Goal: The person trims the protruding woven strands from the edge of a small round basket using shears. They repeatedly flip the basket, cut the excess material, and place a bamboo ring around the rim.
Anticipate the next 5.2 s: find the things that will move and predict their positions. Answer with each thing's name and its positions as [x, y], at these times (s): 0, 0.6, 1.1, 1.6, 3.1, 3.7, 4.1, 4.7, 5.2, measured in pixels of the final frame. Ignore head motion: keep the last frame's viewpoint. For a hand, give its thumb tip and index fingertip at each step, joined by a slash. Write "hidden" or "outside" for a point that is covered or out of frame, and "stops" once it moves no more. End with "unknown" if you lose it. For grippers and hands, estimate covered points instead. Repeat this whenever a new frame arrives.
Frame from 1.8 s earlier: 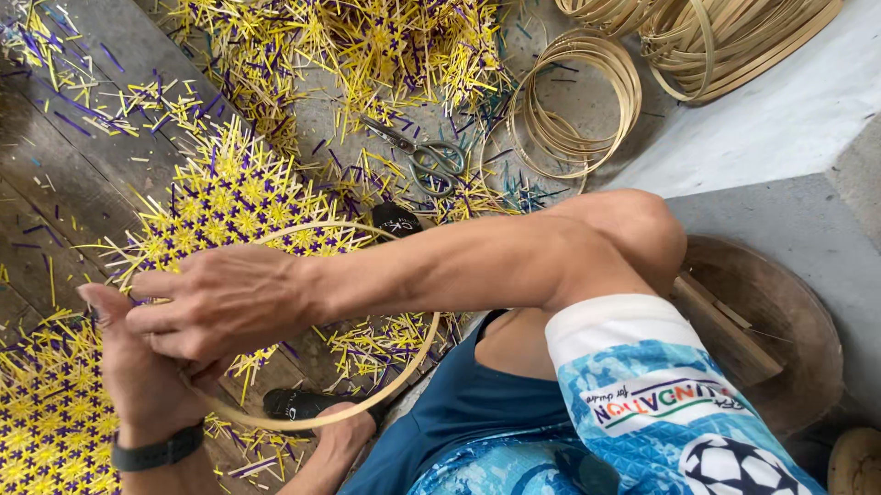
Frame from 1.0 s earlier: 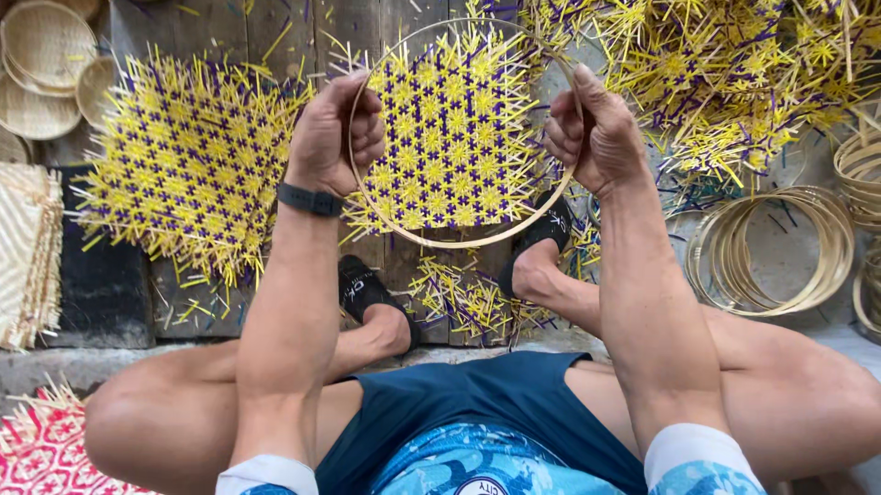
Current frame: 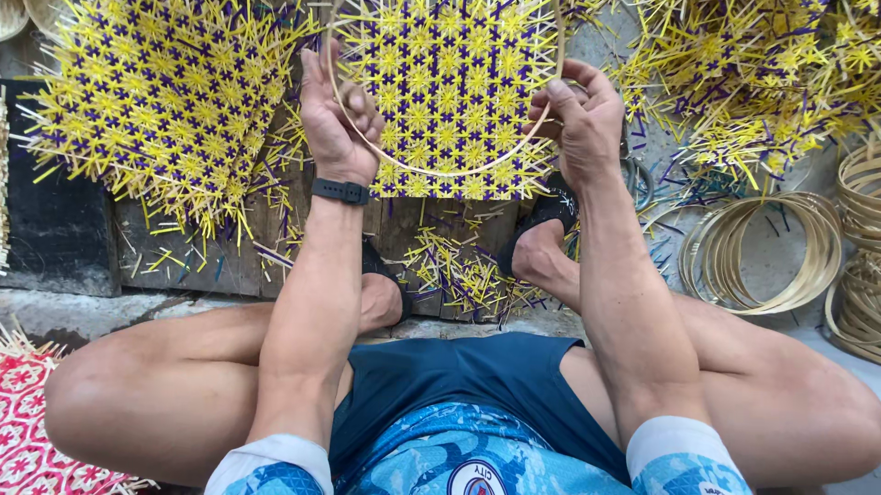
bamboo ring: [445, 62] [451, 109] [453, 111] [452, 111] [448, 87] [452, 94] [450, 106] [446, 99] [457, 114]
yellow and purple woven mat: [449, 96] [449, 96] [449, 96] [449, 96] [447, 79] [452, 88] [449, 100] [447, 97] [459, 113]
left hand: [310, 67]/[332, 59] [374, 109]/[372, 100] [374, 98]/[373, 93] [382, 100]/[378, 93] unknown
right hand: [559, 78]/[551, 74] [525, 109]/[528, 99] [526, 108]/[528, 100] [524, 108]/[525, 96] [445, 73]/[464, 31] [448, 1]/[462, 18] [413, 25]/[449, 37] [666, 59]/[682, 49] [610, 199]/[633, 180]

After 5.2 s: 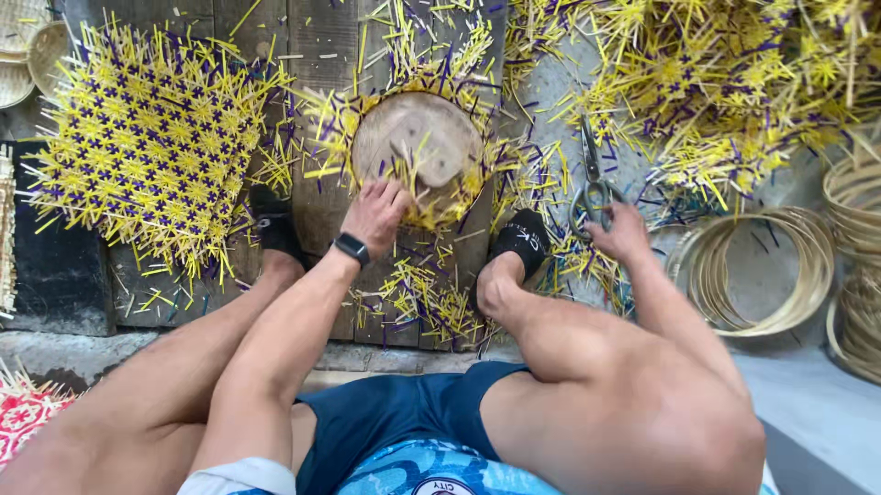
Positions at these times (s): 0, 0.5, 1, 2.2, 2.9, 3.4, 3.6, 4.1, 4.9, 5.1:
bamboo ring: [417, 151] [419, 147] [440, 155] [449, 160] [450, 159] [447, 164] [452, 165] [451, 174] [445, 172] [444, 179]
yellow and purple woven mat: [417, 151] [419, 147] [440, 156] [448, 161] [449, 161] [447, 165] [452, 166] [450, 175] [445, 174] [444, 180]
round wooden mold: [417, 146] [419, 144] [441, 152] [452, 158] [454, 160] [450, 166] [454, 169] [452, 176] [445, 174] [444, 180]
metal shears: [595, 182] [593, 188] [598, 196] [533, 146] [532, 150] [524, 148] [514, 135] [513, 139] [516, 132] [507, 141]
left hand: [394, 207]/[404, 195] [448, 153]/[401, 105] [458, 178]/[477, 123] [461, 198]/[457, 129] [462, 200]/[456, 130] [478, 184]/[416, 132] [475, 195]/[429, 130] [461, 215]/[452, 133] [467, 202]/[415, 145] [453, 214]/[425, 145]
right hand: [585, 223]/[608, 203] [586, 232]/[615, 206] [565, 224]/[578, 224] [545, 163]/[566, 145] [555, 159]/[567, 149] [548, 158]/[559, 149] [540, 153]/[561, 137] [541, 161]/[552, 134] [539, 135]/[543, 141] [546, 148]/[551, 147]

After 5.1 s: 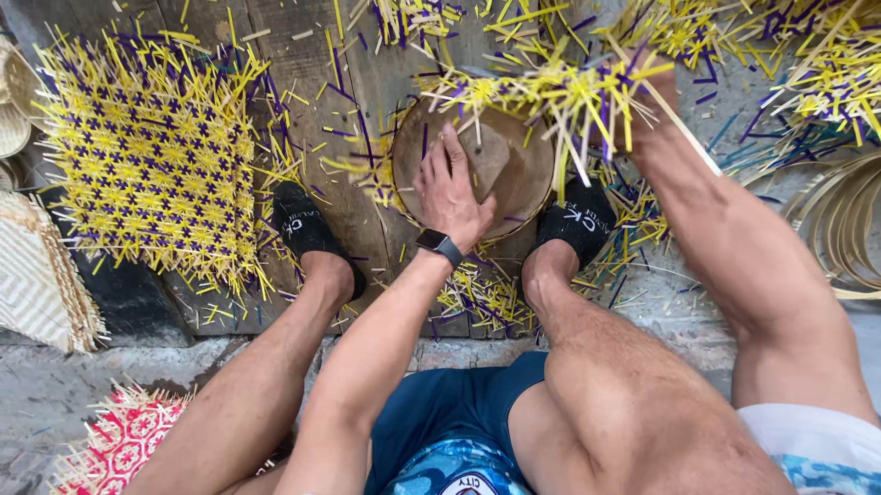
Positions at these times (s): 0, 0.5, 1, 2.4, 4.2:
bamboo ring: [472, 161] [462, 164] [458, 157] [456, 160] [452, 167]
yellow and purple woven mat: [472, 161] [462, 164] [458, 157] [456, 160] [452, 167]
round wooden mold: [472, 162] [462, 164] [458, 157] [456, 160] [452, 167]
metal shears: [551, 85] [572, 94] [575, 79] [531, 82] [807, 15]
left hand: [489, 198]/[442, 127] [463, 213]/[471, 125] [497, 190]/[423, 113] [498, 188]/[431, 114] [493, 179]/[454, 129]
right hand: [607, 87]/[614, 85] [619, 76]/[629, 83] [611, 77]/[621, 81] [606, 74]/[609, 79] [736, 30]/[773, 13]

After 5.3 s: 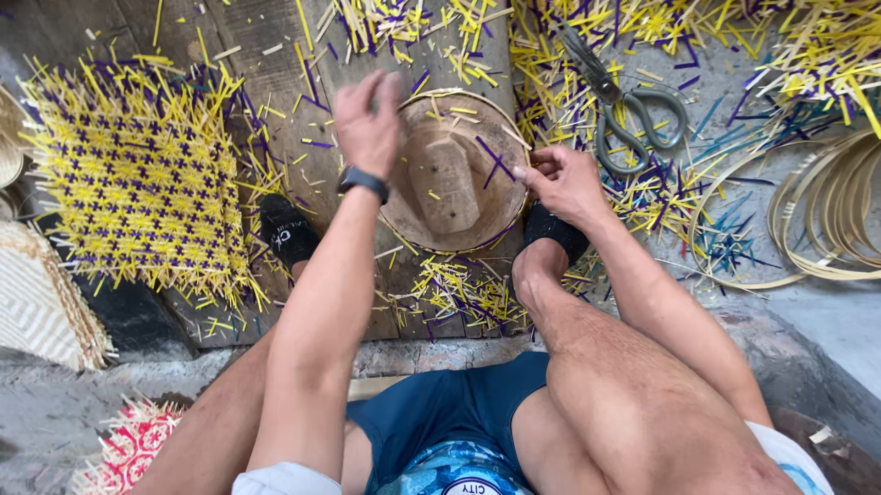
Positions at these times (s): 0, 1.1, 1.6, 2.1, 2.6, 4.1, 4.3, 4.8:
bamboo ring: [452, 172] [451, 136] [463, 123] [392, 123] [374, 138] hidden hidden hidden
yellow and purple woven mat: [452, 172] [451, 136] [459, 118] [392, 123] [374, 138] hidden hidden hidden
round wooden mold: [452, 172] [452, 134] [484, 132] [547, 163] [541, 199] [433, 118] stops
yellow and purple woven mat: [140, 182] [140, 182] [140, 182] [140, 182] [140, 182] [135, 188] [91, 199] [143, 183]
left hand: [397, 79]/[383, 78] [418, 204]/[420, 202] [445, 204]/[414, 147] [302, 143]/[320, 123] [382, 213]/[396, 222] [216, 215]/[211, 217] [130, 215]/[132, 217] [247, 209]/[200, 202]
right hand: [519, 171]/[531, 156] [516, 183]/[512, 193] [474, 153]/[493, 116] [567, 147]/[531, 127] [568, 163]/[525, 155] [518, 177]/[506, 177] [521, 174]/[509, 174] [529, 170]/[514, 167]

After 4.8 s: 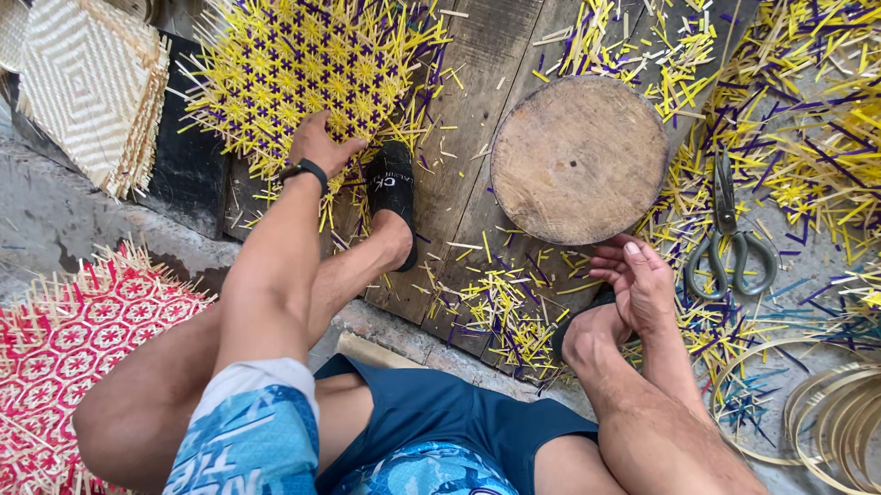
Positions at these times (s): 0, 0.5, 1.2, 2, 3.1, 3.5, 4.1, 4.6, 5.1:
yellow and purple woven mat: [303, 66] [288, 67] [588, 162] [583, 170] [591, 161] stops
bamboo ring: hidden hidden hidden hidden hidden hidden outside outside [803, 377]
bunch of bamboo rings: [834, 426] [834, 426] [834, 426] [834, 426] outside outside outside stops
left hand: [364, 140]/[327, 110] [327, 111]/[326, 115] [530, 267]/[533, 259] [519, 235]/[591, 179] [519, 234]/[580, 175] [520, 236]/[585, 173] [520, 233]/[585, 170] [538, 234]/[590, 167] [796, 191]/[782, 229]
right hand: [632, 247]/[616, 238] [632, 246]/[617, 238] [657, 219]/[664, 208] [657, 217]/[664, 213] [853, 421]/[858, 423] [865, 464]/outside [838, 474]/[850, 471] outside outside

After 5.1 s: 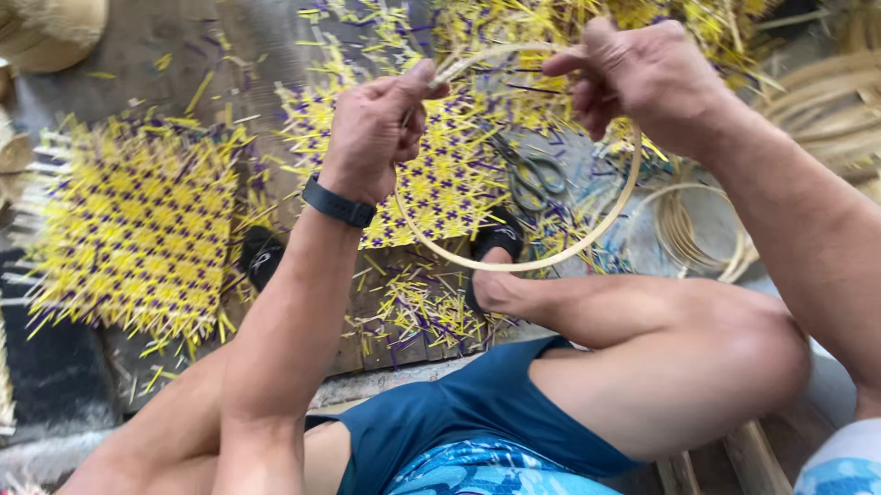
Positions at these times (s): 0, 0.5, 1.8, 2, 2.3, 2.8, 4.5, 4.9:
yellow and purple woven mat: [406, 154] [406, 154] [406, 154] [406, 154] [406, 154] [406, 154] [378, 157] [390, 157]
bamboo ring: [516, 155] [469, 184] [397, 151] [393, 165] [395, 173] [393, 174] [383, 161] [395, 163]
left hand: [425, 64]/[446, 90] [380, 109]/[371, 148] [324, 157]/[317, 148] [328, 175]/[319, 158] [328, 178]/[322, 160] [329, 171]/[320, 165] [370, 95]/[368, 107] [375, 93]/[375, 108]
right hand: [593, 31]/[556, 79] [506, 68]/[508, 116] [468, 128]/[470, 125] [457, 146]/[463, 143] [457, 155]/[461, 148] [455, 154]/[459, 147] [377, 140]/[380, 110] [387, 83]/[406, 109]

